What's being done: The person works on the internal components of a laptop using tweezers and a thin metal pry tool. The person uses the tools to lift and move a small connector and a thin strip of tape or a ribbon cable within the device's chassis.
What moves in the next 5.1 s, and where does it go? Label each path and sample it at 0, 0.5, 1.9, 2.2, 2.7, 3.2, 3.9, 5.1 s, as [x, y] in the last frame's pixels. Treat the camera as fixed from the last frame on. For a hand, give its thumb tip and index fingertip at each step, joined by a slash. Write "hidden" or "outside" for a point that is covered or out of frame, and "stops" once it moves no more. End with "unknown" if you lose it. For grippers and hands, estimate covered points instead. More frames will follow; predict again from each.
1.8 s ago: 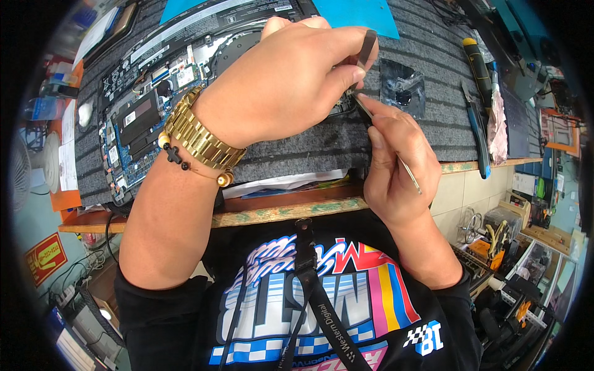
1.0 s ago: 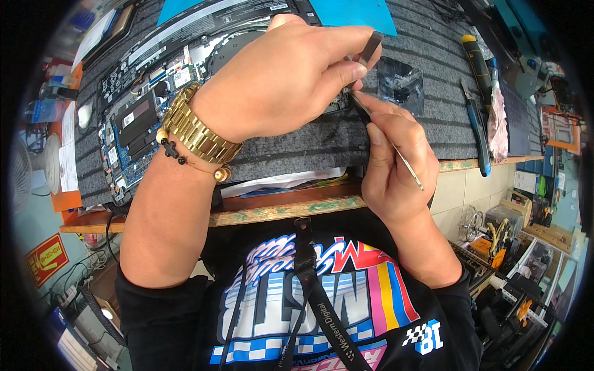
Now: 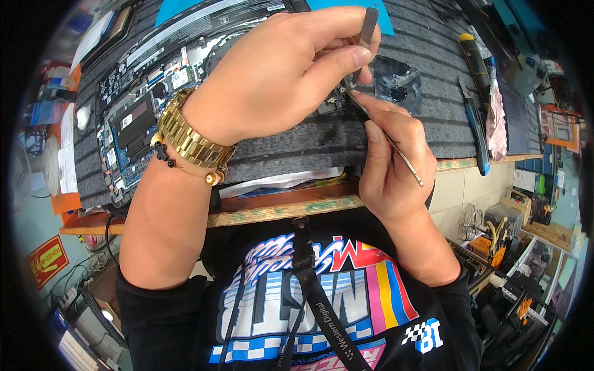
flat silver tweezers: [363, 45] [356, 49] [367, 58] [365, 61] [359, 56] [353, 55] [350, 51] [338, 47]
slim dark metal tweezers: [385, 136] [386, 146] [380, 146] [375, 147] [380, 147] [383, 146] [386, 145] [384, 140]
left hand: [367, 57]/[365, 57] [357, 58]/[353, 58] [364, 64]/[356, 62] [362, 64]/[354, 61] [358, 61]/[351, 58] [351, 61]/[345, 57] [359, 59]/[349, 47] [339, 57]/[332, 56]
right hand: [361, 123]/[367, 118] [363, 130]/[368, 125] [367, 130]/[362, 118] [365, 130]/[361, 121] [370, 130]/[369, 123] [365, 134]/[369, 128] [368, 131]/[372, 128] [368, 129]/[372, 127]

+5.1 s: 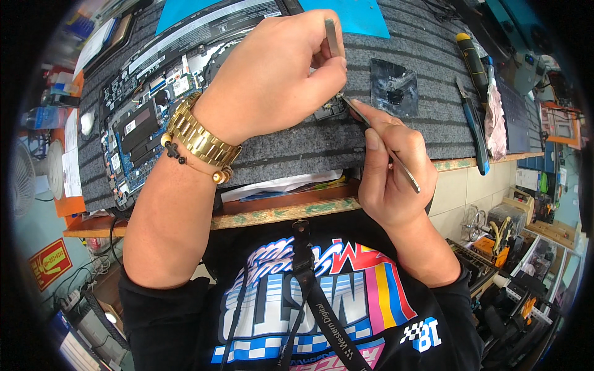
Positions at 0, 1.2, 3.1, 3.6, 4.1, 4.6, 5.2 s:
flat silver tweezers: [334, 52] [342, 54] [340, 48] [344, 53] [349, 55] [347, 57] [342, 50]
slim dark metal tweezers: [381, 143] [383, 135] [383, 144] [381, 142] [390, 147] [392, 141] [398, 137]
left hand: [336, 62]/[329, 62] [343, 65]/[337, 62] [351, 57]/[340, 50] [348, 63]/[335, 64] [347, 63]/[335, 60] [348, 63]/[335, 61] [346, 60]/[338, 54]
right hand: [365, 132]/[368, 130] [372, 122]/[367, 118] [361, 132]/[368, 127] [359, 132]/[364, 126] [367, 133]/[373, 127] [381, 132]/[380, 124] [386, 126]/[387, 116]

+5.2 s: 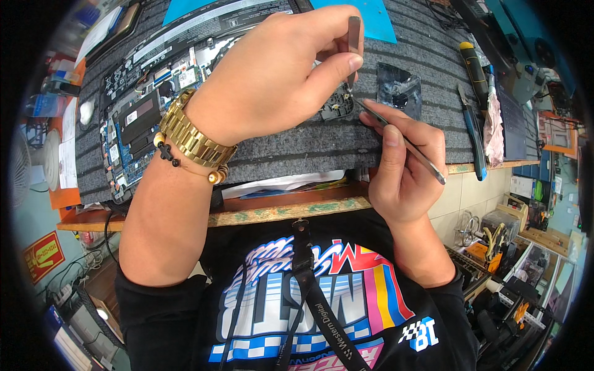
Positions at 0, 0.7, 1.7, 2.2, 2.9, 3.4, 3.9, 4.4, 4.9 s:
flat silver tweezers: [353, 52] [354, 51] [354, 52] [351, 46] [358, 61] [371, 74] [381, 108] [392, 101] [375, 90]
slim dark metal tweezers: [402, 140] [391, 148] [389, 145] [402, 147] [433, 136] [437, 153] [438, 167] [465, 186] [467, 190]
left hand: [357, 62]/[349, 56] [353, 58]/[343, 49] [353, 60]/[344, 57] [357, 56]/[348, 55] [370, 65]/[366, 70] [380, 78]/[378, 77] [402, 135]/[379, 148] [413, 111]/[392, 136] [400, 97]/[377, 122]
right hand: [391, 129]/[392, 119] [369, 132]/[376, 128] [369, 132]/[373, 127] [387, 137]/[393, 133] [452, 136]/[441, 132] [402, 141]/[397, 129] [395, 162]/[404, 166] [440, 174]/[441, 182] [432, 187]/[446, 194]

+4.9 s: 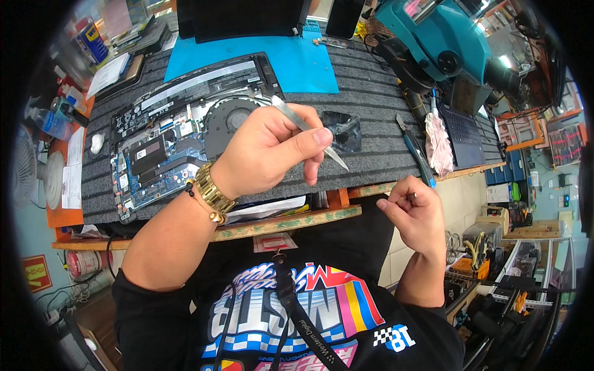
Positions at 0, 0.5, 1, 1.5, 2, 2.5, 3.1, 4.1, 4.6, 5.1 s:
flat silver tweezers: [310, 133] [282, 117] [294, 128] [300, 145] [314, 173] [304, 142] [325, 177] [331, 178] [330, 193] [258, 107]
slim dark metal tweezers: [411, 198] [409, 203] [413, 189] [415, 186] [377, 183] [360, 144] [330, 149] [337, 145] [340, 173] [405, 163]
left hand: [326, 134]/[314, 154] [298, 113]/[306, 148] [307, 140]/[326, 158] [326, 169]/[329, 175] [346, 206]/[349, 202] [339, 172]/[336, 165] [343, 175]/[325, 180] [352, 182]/[331, 190] [348, 202]/[330, 201] [277, 84]/[293, 122]
right hand: [380, 202]/[393, 205] [391, 209]/[389, 203] [396, 189]/[386, 199] [388, 199]/[397, 198] [418, 142]/[363, 154] [339, 199]/[340, 193] [339, 192]/[342, 194] [379, 210]/[386, 212] [341, 203]/[342, 165] [376, 168]/[385, 158]

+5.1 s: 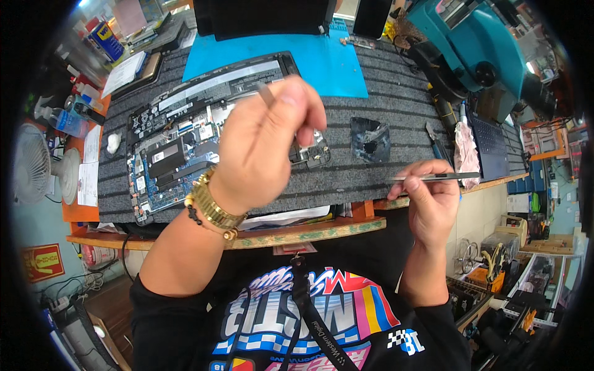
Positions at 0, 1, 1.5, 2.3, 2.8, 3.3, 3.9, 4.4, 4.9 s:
flat silver tweezers: [280, 116] [320, 166] [336, 187] [335, 176] [331, 180] [328, 175] [322, 179] [330, 182] [324, 176]
slim dark metal tweezers: [433, 177] [418, 166] [389, 193] [396, 208] [384, 214] [373, 221] [378, 218] [368, 221] [370, 221]
left hand: [302, 92]/[319, 133] [321, 107]/[328, 132] [353, 175]/[355, 164] [351, 180]/[348, 170] [352, 182]/[351, 173] [349, 181]/[347, 177] [350, 174]/[356, 164] [342, 180]/[341, 170] [340, 184]/[338, 172]
right hand: [403, 181]/[413, 170] [396, 170]/[393, 146] [361, 217]/[353, 165] [370, 227]/[362, 167] [357, 238]/[356, 171] [348, 246]/[350, 169] [351, 241]/[358, 161] [345, 245]/[348, 167] [343, 242]/[349, 168]

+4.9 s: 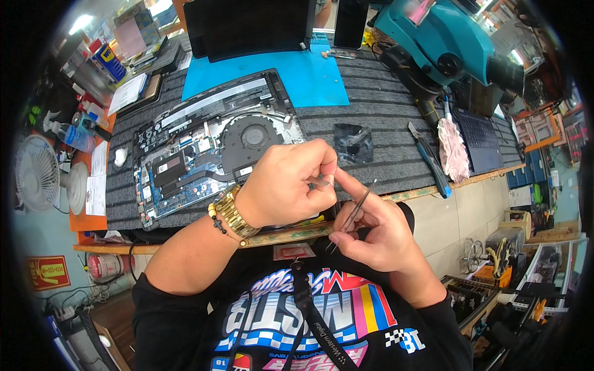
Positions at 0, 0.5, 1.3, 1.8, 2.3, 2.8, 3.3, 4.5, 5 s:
flat silver tweezers: [316, 182] [310, 180] [314, 182] [345, 219] [327, 209] [303, 196] stops
slim dark metal tweezers: [353, 215] [358, 201] [399, 193] [401, 170] [396, 140] [397, 145] stops
white cotton wad: [121, 157] [121, 157] [121, 157] [121, 157] [121, 157] [126, 153] [133, 148] [210, 194] [117, 152]
left hand: [325, 184]/[322, 173] [324, 183]/[317, 177] [331, 190]/[328, 190] [349, 212]/[342, 202] [345, 197]/[346, 191] [152, 127]/[146, 122] [141, 157]/[137, 146] [219, 198]/[216, 189] [112, 159]/[108, 140]
right hand: [333, 239]/[332, 170] [348, 229]/[356, 157] [385, 211]/[392, 183] [400, 166]/[398, 153] [401, 145]/[404, 131] [414, 147]/[414, 136] [407, 168]/[405, 159] [312, 190]/[315, 191] [354, 183]/[357, 190]

